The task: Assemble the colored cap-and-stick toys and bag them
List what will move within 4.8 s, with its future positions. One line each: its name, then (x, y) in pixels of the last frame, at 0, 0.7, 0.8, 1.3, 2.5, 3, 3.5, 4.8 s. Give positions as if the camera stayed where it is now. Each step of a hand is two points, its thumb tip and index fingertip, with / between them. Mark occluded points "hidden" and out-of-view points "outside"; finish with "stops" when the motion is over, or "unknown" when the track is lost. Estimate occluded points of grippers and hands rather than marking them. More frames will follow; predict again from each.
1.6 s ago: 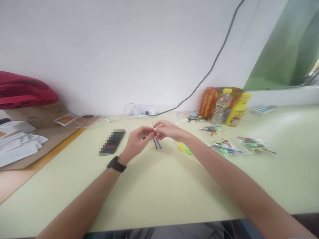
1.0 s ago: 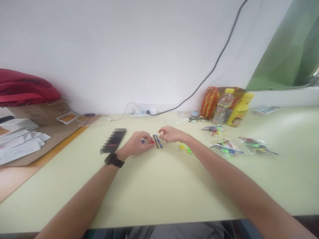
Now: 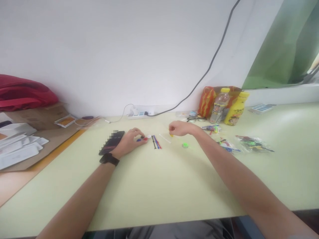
red stick: (158, 142) (158, 142) (158, 142) (158, 142) (158, 142) (158, 142) (158, 142) (150, 144)
yellow cap: (171, 134) (153, 133) (152, 134) (145, 146) (140, 145) stops
yellow stick: (172, 132) (155, 136) (154, 136) (160, 137) hidden hidden (160, 141) hidden
green cap: (185, 145) (185, 145) hidden hidden (147, 143) (148, 147) (143, 146) (146, 144)
green stick: (186, 147) hidden hidden hidden (149, 138) (151, 142) (162, 137) (153, 141)
clear plastic bag: (227, 145) (227, 145) (227, 145) (227, 145) (227, 145) (227, 145) (227, 145) (217, 150)
left hand: (148, 141)/(146, 138) (154, 137)/(154, 134) (154, 138)/(154, 135) (146, 147)/(144, 147) (150, 147)/(149, 143) (150, 149)/(150, 150) (146, 147)/(147, 141) (152, 146)/(147, 129)
right hand: (173, 135)/(173, 135) (153, 136)/(153, 132) (153, 137)/(153, 133) (157, 137)/(156, 134) (149, 145)/(150, 141) (152, 140)/(154, 140) (164, 138)/(164, 136) (218, 139)/(217, 135)

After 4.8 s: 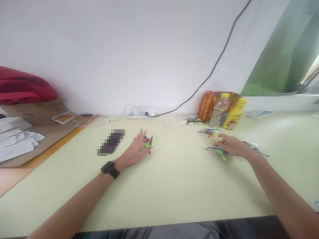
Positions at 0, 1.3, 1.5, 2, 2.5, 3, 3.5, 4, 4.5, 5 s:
clear plastic bag: (215, 153) (183, 120) stops
white cap: hidden (174, 157) (173, 152) (166, 123) (165, 132) (164, 135) (162, 137) (159, 138) stops
white stick: hidden (176, 162) (174, 157) (166, 128) (167, 134) (168, 133) (169, 131) stops
black cap: hidden (176, 150) (176, 150) (176, 150) (176, 150) (176, 150) (176, 150) (167, 127) (164, 137) (163, 137)
black stick: hidden (176, 149) (176, 149) (176, 149) (176, 149) (176, 149) (177, 150) (168, 132) (174, 139) (175, 139)
green cap: hidden (187, 159) (187, 159) (187, 159) (187, 159) (187, 159) (187, 159) (187, 159) (187, 159) (183, 146)
green stick: hidden hidden hidden hidden hidden hidden hidden (185, 149) (185, 149) (180, 145)
left hand: (152, 147)/(147, 130) (177, 161)/(178, 154) (172, 152)/(172, 150) (168, 125)/(167, 124) (168, 139)/(166, 138) (165, 138)/(162, 137) (162, 140)/(161, 138) (169, 131)/(168, 128) (165, 141)/(166, 139) (166, 140)/(165, 137)
right hand: (216, 143)/(216, 138) (190, 116)/(190, 116) (177, 131)/(177, 133) (166, 125)/(166, 124) (167, 139)/(167, 137) (169, 137)/(167, 132) (177, 155)/(178, 151) (167, 130)/(168, 129) (175, 142)/(176, 138) (185, 151)/(184, 147)

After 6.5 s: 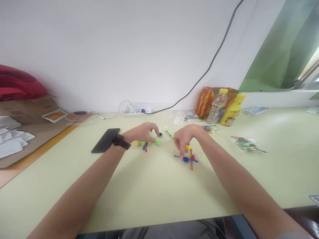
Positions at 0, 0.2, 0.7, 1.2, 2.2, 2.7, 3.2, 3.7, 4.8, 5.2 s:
blue cap: (185, 159) (184, 159) (175, 142) (165, 126) (160, 139) stops
blue stick: (186, 159) (185, 158) (177, 143) (165, 129) (168, 138) stops
yellow cap: (188, 147) (188, 147) (188, 147) (188, 147) (188, 147) (186, 147) (177, 140) (164, 128) stops
yellow stick: hidden hidden hidden (188, 145) (188, 145) (187, 145) (176, 136) (167, 132) (162, 134) (165, 131)
left hand: (156, 142)/(157, 137) (160, 142)/(156, 136) (158, 141)/(159, 134) (165, 127)/(166, 125) (162, 143)/(164, 137) (154, 143)/(157, 135) (158, 144)/(161, 133) (165, 131)/(164, 124) (163, 131)/(162, 130) (164, 133)/(162, 131)
right hand: (182, 160)/(184, 152) (184, 163)/(182, 155) (175, 144)/(173, 143) (164, 128)/(164, 124) (183, 147)/(188, 141) (186, 150)/(186, 146) (178, 140)/(176, 138) (163, 124)/(165, 125) (162, 130)/(160, 126) (163, 129)/(162, 129)

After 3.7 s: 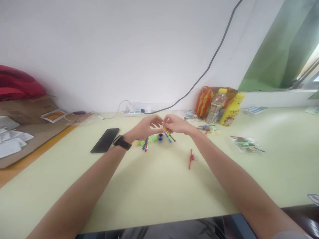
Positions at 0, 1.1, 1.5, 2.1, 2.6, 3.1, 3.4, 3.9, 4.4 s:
yellow cap: (164, 127) (162, 129) (163, 128) (155, 143) stops
red cap: (192, 157) (192, 157) (192, 157) (192, 157) (195, 156) (178, 130) (164, 123) (166, 128) (164, 133)
red stick: (190, 159) (190, 159) (190, 159) (190, 159) (193, 160) (174, 127) (165, 124) (169, 129) (172, 128)
left hand: (165, 131)/(164, 124) (163, 131)/(162, 130) (164, 133)/(162, 131) (155, 149)/(155, 145) (155, 148)/(154, 144) (165, 135)/(164, 128) (166, 125)/(166, 124) (168, 133)/(168, 131) (166, 138)/(164, 137)
right hand: (163, 124)/(165, 125) (162, 130)/(160, 126) (163, 129)/(162, 129) (172, 137)/(174, 136) (200, 164)/(196, 160) (173, 132)/(176, 132) (166, 122)/(164, 122) (168, 131)/(168, 128) (170, 132)/(169, 132)

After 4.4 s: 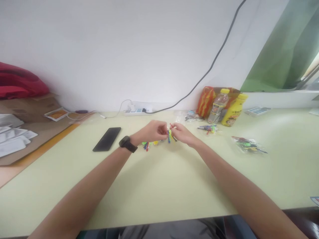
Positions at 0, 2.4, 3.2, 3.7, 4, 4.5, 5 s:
clear plastic bag: (208, 129) (197, 141) (191, 132) (193, 123) (206, 115) (190, 116) (190, 116)
green cap-and-stick toy: hidden (200, 139) (191, 131) (187, 134) (196, 147) stops
left hand: (168, 138)/(166, 137) (175, 146)/(173, 147) stops
right hand: (171, 131)/(170, 131) (198, 135)/(207, 136) (195, 122)/(195, 118) (202, 111)/(202, 111) (217, 104)/(220, 107) (203, 110)/(203, 109) (183, 138)/(182, 135)

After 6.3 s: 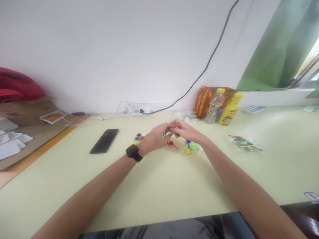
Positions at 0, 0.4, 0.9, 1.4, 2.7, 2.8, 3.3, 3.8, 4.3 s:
black cap: (169, 129) (169, 129) (170, 131) (174, 134) (175, 138) stops
black stick: (172, 129) (173, 131) (180, 129) (184, 133) (186, 136) stops
blue cap: (188, 142) (188, 142) (188, 142) (188, 142) (178, 124) (178, 124) (183, 138) stops
blue stick: (189, 144) (189, 144) (189, 144) (189, 144) (179, 122) (179, 123) (188, 134) hidden hidden
left hand: (172, 135)/(173, 132) (173, 134)/(175, 131) (173, 134)/(172, 134) (176, 135)/(176, 135) (181, 128)/(182, 127) (181, 128)/(181, 128) (185, 144)/(184, 145) (171, 126)/(171, 127) (167, 124)/(168, 126)
right hand: (170, 130)/(170, 129) (172, 132)/(169, 132) (176, 129)/(173, 128) (186, 132)/(183, 129) (178, 128)/(180, 126) (179, 128)/(179, 127) (192, 135)/(192, 134) (185, 150)/(190, 146) (191, 154)/(191, 150)

